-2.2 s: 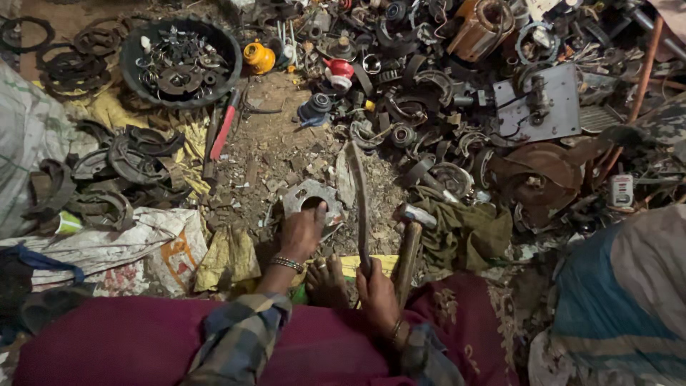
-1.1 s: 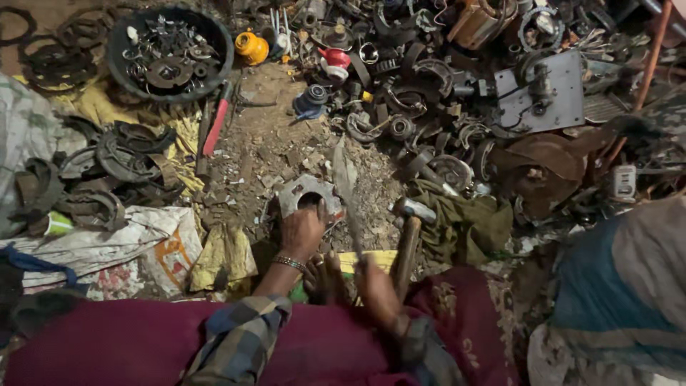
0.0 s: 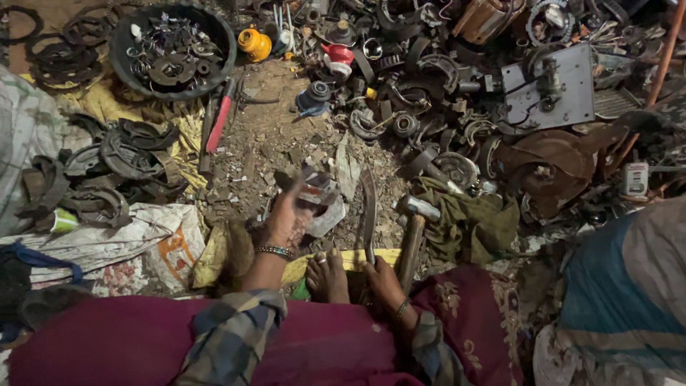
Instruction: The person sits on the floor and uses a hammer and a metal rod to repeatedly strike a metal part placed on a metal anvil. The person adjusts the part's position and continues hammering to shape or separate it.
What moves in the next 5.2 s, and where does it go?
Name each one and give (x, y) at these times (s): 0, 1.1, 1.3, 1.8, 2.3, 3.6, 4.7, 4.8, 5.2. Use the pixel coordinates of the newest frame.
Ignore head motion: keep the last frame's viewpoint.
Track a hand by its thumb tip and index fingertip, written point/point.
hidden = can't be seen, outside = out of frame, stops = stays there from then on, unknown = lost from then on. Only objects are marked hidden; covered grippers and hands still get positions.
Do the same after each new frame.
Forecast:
curved metal chopping blade: (369, 217) (370, 215) (369, 216) (364, 198) (334, 217) (390, 190) (368, 200) (357, 215) (370, 195)
small curved metal brake shoe: (311, 194) (323, 200) (321, 199) (325, 200) (306, 196) (318, 208) (322, 209) (313, 210) (313, 203)
left hand: (294, 179)/(310, 177) (319, 197)/(316, 196) (319, 194)/(310, 201) (314, 193)/(312, 202) (311, 189)/(309, 220) (317, 197)/(308, 218) (319, 197)/(309, 221) (314, 196)/(307, 224) (305, 191)/(299, 202)
right hand: (365, 261)/(368, 262) (366, 262)/(370, 263) (365, 263)/(371, 265) (365, 262)/(374, 257) (355, 275)/(362, 268) (371, 267)/(382, 250) (368, 265)/(376, 258) (362, 269)/(369, 262) (366, 261)/(377, 252)

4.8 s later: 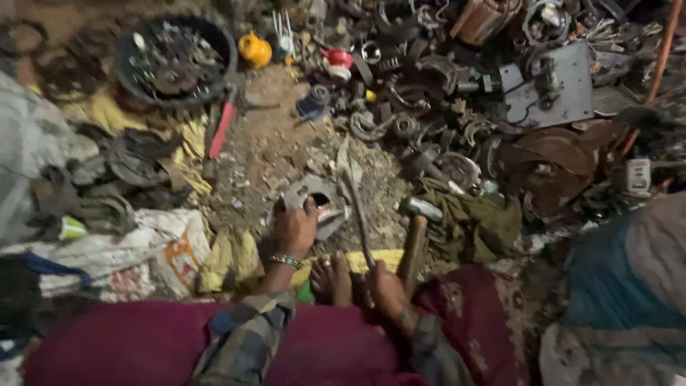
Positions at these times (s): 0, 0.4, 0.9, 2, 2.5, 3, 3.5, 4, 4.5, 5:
curved metal chopping blade: (359, 217) (372, 197) (345, 217) (344, 214) (344, 213) (353, 209) (345, 215) (344, 214) (355, 211) (368, 199)
left hand: (316, 199)/(309, 226) (307, 194)/(301, 204) (307, 195)/(305, 197) (311, 197)/(317, 210) (311, 200)/(310, 207) (312, 199)/(301, 197) (312, 201)/(307, 204) (313, 201)/(300, 198) (317, 203)/(302, 195) (316, 206)/(317, 216)
right hand: (364, 271)/(372, 263) (368, 263)/(379, 253) (362, 277)/(369, 272) (366, 261)/(373, 255) (370, 256)/(372, 261) (362, 261)/(369, 254) (360, 268)/(366, 254) (357, 272)/(361, 264) (366, 266)/(374, 257) (365, 253)/(370, 243)

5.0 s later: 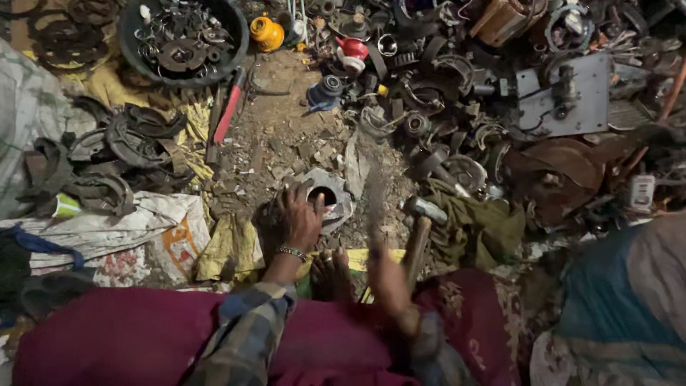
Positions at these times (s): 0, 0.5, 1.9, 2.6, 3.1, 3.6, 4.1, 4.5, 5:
curved metal chopping blade: (375, 198) (378, 199) (515, 216) (363, 205) (353, 212) (352, 204) (352, 205) (394, 194) (369, 206)
left hand: (322, 202)/(322, 212) (322, 200)/(319, 207) (324, 200)/(308, 194) (320, 202)/(308, 194) (319, 199)/(304, 196) (326, 203)/(314, 191) stops
right hand: (369, 252)/(375, 242) (362, 267)/(371, 263) (399, 249)/(399, 257) (372, 250)/(371, 253) (364, 259)/(374, 249) (365, 253)/(375, 239) (365, 254)/(374, 246) (384, 250)/(384, 251) (374, 256)/(378, 248)

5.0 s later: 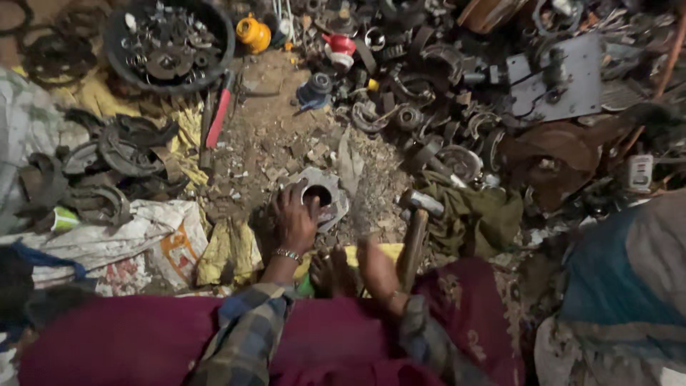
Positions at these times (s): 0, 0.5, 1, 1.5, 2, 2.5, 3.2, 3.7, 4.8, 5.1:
curved metal chopping blade: (362, 198) (343, 199) (357, 195) (358, 198) (359, 198) (364, 196) (459, 150) (442, 157) (465, 210) (368, 180)
left hand: (318, 199)/(303, 185) (318, 197)/(304, 183) (318, 195)/(302, 183) (316, 194)/(305, 185) (315, 191)/(302, 186) (312, 187)/(301, 190) (314, 188)/(304, 198) stops
right hand: (369, 248)/(373, 240) (361, 246)/(370, 234) (364, 248)/(371, 244) (364, 246)/(371, 246) (363, 251)/(373, 239) (366, 243)/(373, 230) (396, 240)/(404, 230) (395, 247)/(402, 244) (380, 249)/(385, 248) (369, 248)/(377, 238)

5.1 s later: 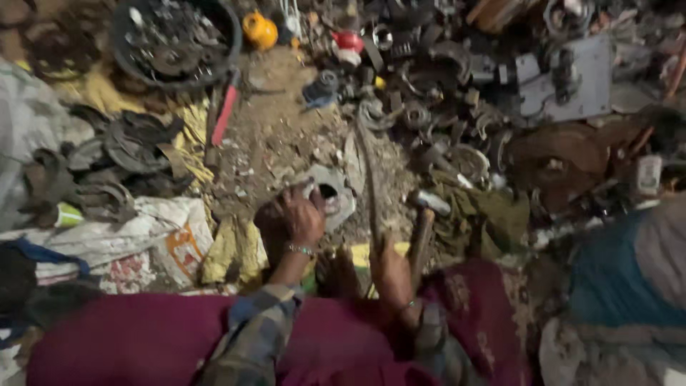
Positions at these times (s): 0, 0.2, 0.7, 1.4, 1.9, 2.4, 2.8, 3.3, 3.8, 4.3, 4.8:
curved metal chopping blade: (373, 182) (444, 208) (425, 189) (354, 200) (366, 189) (368, 189) (351, 191) (355, 193) (360, 193) (366, 187) (371, 179)
small curved metal brake shoe: (318, 199) (320, 201) (320, 201) (320, 214) (323, 217) (321, 216) (316, 208) (320, 213) (323, 213) (327, 219) (319, 209)
left hand: (320, 190)/(311, 203) (320, 190)/(308, 200) (318, 189)/(306, 192) (322, 190)/(309, 182) (324, 194)/(312, 190) (323, 194)/(308, 189) (323, 193)/(309, 190) (326, 195)/(311, 188) (327, 193)/(310, 188) (328, 196)/(312, 185) (324, 194)/(314, 198)
right hand: (374, 251)/(382, 240) (380, 251)/(389, 239) (384, 246)/(394, 233) (365, 249)/(374, 234) (371, 243)/(379, 231) (370, 243)/(380, 232) (366, 244)/(375, 235) (364, 244)/(373, 243) (369, 240)/(376, 238) (372, 236)/(381, 234) (376, 229)/(386, 226)

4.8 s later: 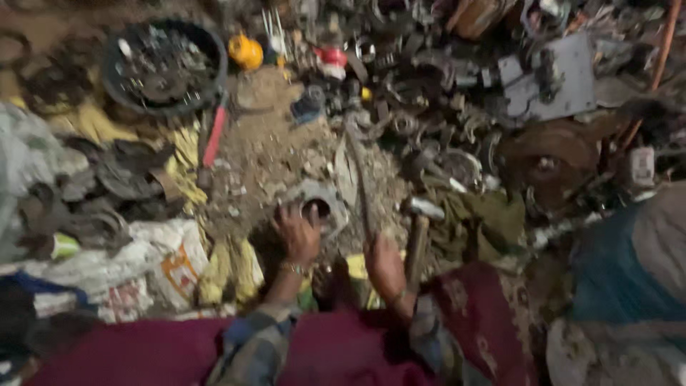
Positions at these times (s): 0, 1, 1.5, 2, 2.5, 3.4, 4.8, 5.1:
curved metal chopping blade: (360, 188) (368, 183) (366, 169) (367, 168) (341, 186) (365, 193) (383, 192) (369, 199)
small curved metal brake shoe: (311, 220) (304, 213) (306, 209) (307, 204) (306, 208) (304, 214) (298, 205) (281, 200)
left hand: (315, 205)/(306, 210) (312, 200)/(293, 194) (310, 201)/(296, 195) (308, 200)/(294, 200) (307, 202)/(294, 199) (304, 204)/(296, 207) (301, 203)/(287, 204) (278, 195)/(274, 204)
right hand: (368, 237)/(377, 233) (365, 243)/(373, 243) (369, 244)/(377, 237) (367, 248)/(376, 237) (357, 255)/(367, 247) (361, 262)/(370, 252) (373, 247)/(382, 240) (371, 243)/(375, 232)

